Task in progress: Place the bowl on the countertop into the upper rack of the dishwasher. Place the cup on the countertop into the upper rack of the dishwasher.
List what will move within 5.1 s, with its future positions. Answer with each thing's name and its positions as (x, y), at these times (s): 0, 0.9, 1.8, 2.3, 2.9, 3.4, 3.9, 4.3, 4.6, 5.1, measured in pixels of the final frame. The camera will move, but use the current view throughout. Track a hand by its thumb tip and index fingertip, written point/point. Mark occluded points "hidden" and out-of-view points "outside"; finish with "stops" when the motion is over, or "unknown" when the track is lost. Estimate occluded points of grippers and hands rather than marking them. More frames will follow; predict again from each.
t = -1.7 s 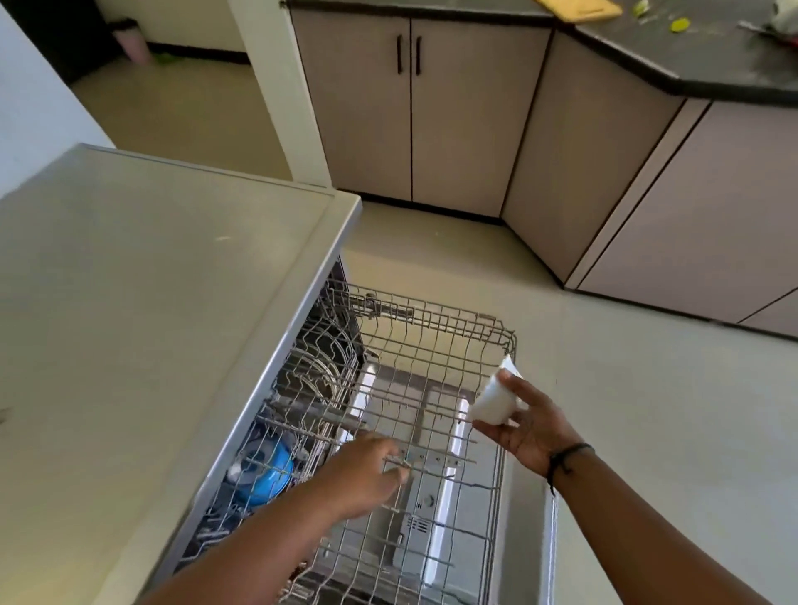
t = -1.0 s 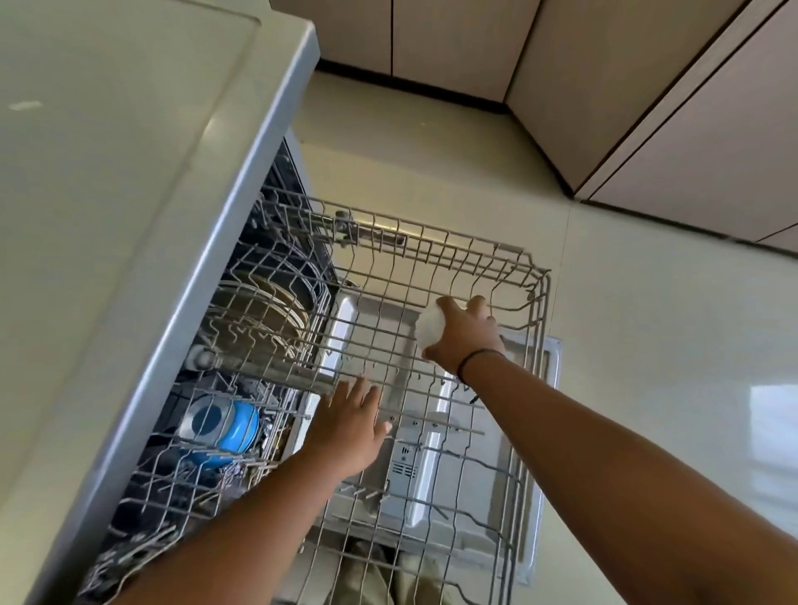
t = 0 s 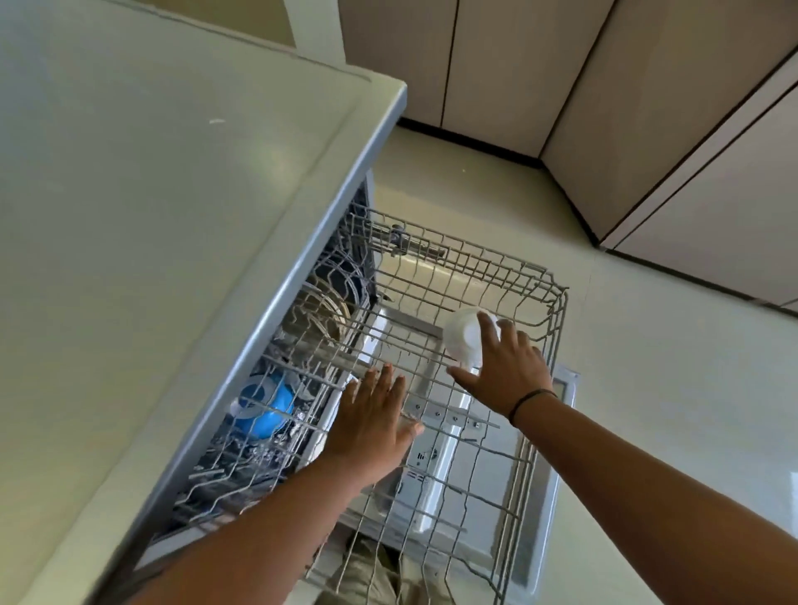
cream mug with red flowers: hidden hidden hidden hidden hidden hidden (533, 598) (443, 556) (420, 552) (413, 557)

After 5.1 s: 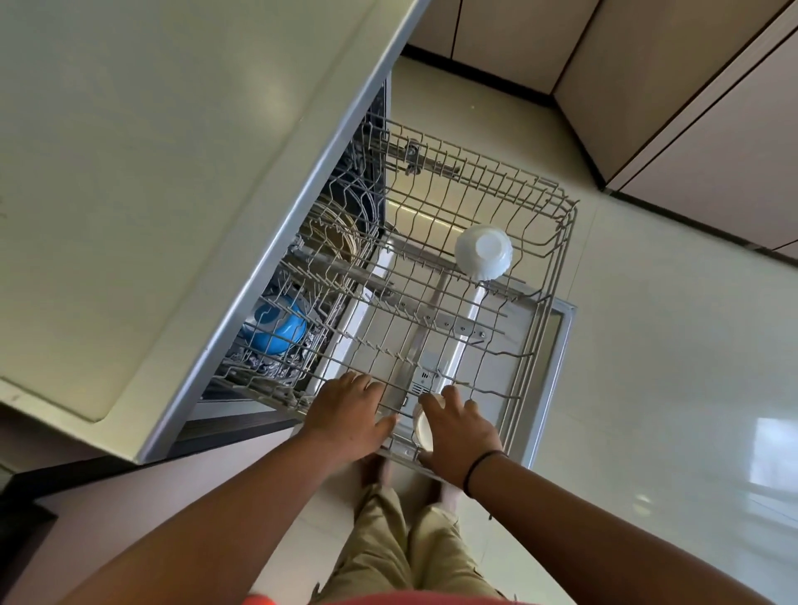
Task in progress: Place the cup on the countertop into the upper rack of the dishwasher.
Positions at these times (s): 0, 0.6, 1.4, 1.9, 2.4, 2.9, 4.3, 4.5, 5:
cream mug with red flowers: outside outside outside outside outside hidden (557, 334) (460, 330) (379, 375)
left hand: (399, 412)/(381, 382) (369, 467)/(328, 400) unknown
right hand: (416, 451)/(423, 395) (414, 405)/(424, 330) outside outside outside unknown

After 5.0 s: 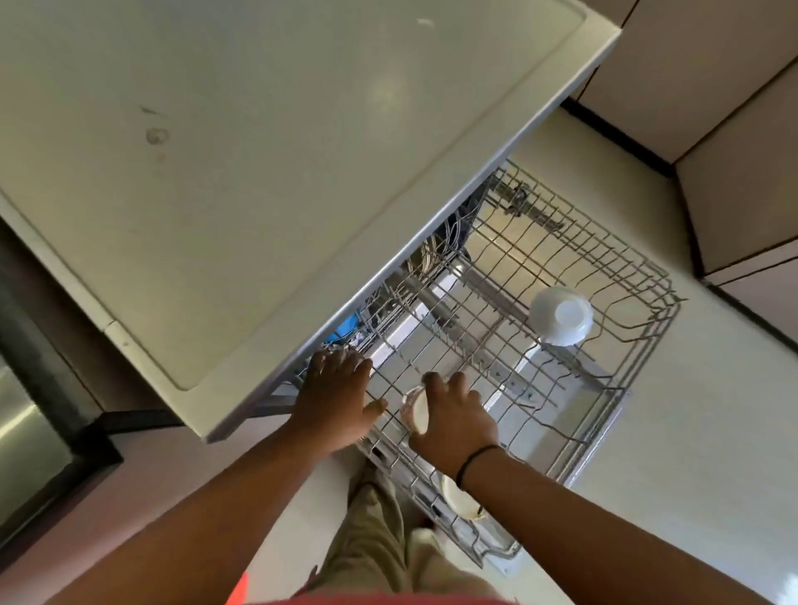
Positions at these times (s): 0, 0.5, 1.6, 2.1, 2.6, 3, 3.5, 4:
cream mug with red flowers: (421, 410) (403, 425) (411, 428) stops
left hand: (386, 396)/(370, 356) (377, 398)/(366, 357) (35, 581)/(5, 422) outside outside outside unknown
right hand: (411, 435)/(426, 380) (415, 452)/(389, 397) (185, 487)/(234, 327) outside outside outside unknown

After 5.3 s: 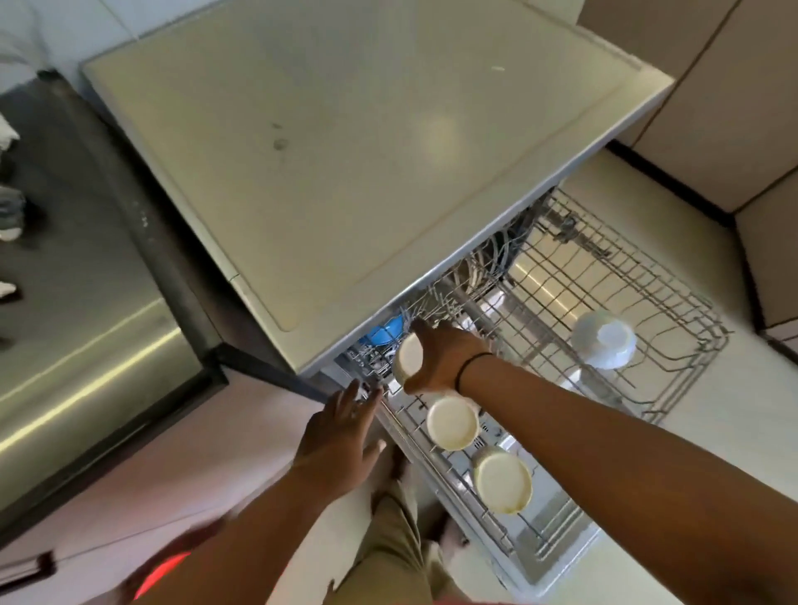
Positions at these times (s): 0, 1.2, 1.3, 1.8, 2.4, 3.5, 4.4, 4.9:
cream mug with red flowers: outside outside outside outside outside outside outside (637, 456)
left hand: (384, 438)/(378, 379) (401, 435)/(388, 376) (412, 438)/(401, 376) (184, 381)/(150, 275) outside outside outside (614, 542)/(586, 418)
right hand: (404, 389)/(412, 323) (445, 398)/(466, 331) (456, 393)/(486, 327) (262, 328)/(310, 205) outside outside outside (735, 533)/(608, 430)

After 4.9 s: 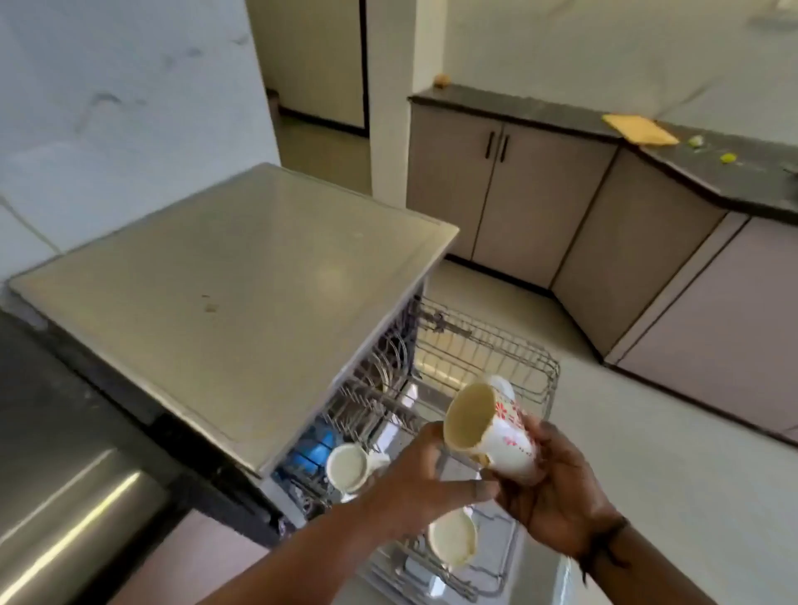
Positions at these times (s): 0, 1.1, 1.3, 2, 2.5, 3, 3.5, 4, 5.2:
cream mug with red flowers: (491, 432) (471, 463) stops
small rounded white teacup: outside outside outside outside outside outside outside outside (438, 384)
left hand: (497, 488)/(468, 428) (410, 474)/(397, 446) (407, 474)/(396, 447) (417, 495)/(398, 453) (90, 540)/(76, 513) outside outside outside (367, 415)/(358, 369)
right hand: (521, 433)/(478, 428) (465, 486)/(472, 441) (461, 489)/(468, 443) (448, 457)/(462, 408) (221, 485)/(232, 407) outside outside outside (442, 362)/(426, 372)

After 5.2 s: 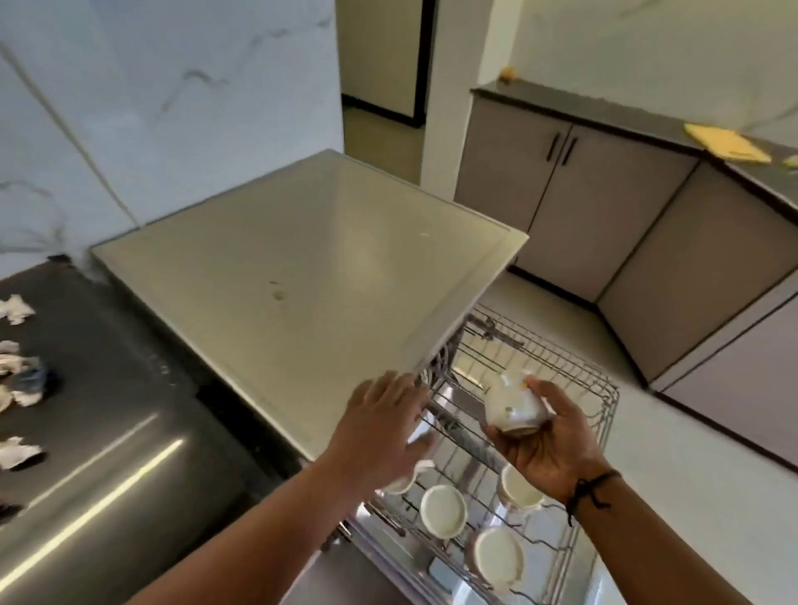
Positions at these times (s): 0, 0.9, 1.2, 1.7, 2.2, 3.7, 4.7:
small rounded white teacup: (515, 403) (462, 451) (461, 457) stops
small white cup with patterned band: outside outside outside outside outside outside (517, 381)
left hand: (439, 427)/(428, 375) (423, 397)/(414, 333) (426, 394)/(413, 334) (428, 389)/(416, 331) (364, 401)/(348, 352) outside (431, 355)/(428, 310)
right hand: (523, 381)/(498, 387) (467, 477)/(450, 433) (460, 482)/(450, 446) (451, 430)/(468, 397) (446, 344)/(467, 310) outside (507, 360)/(511, 367)

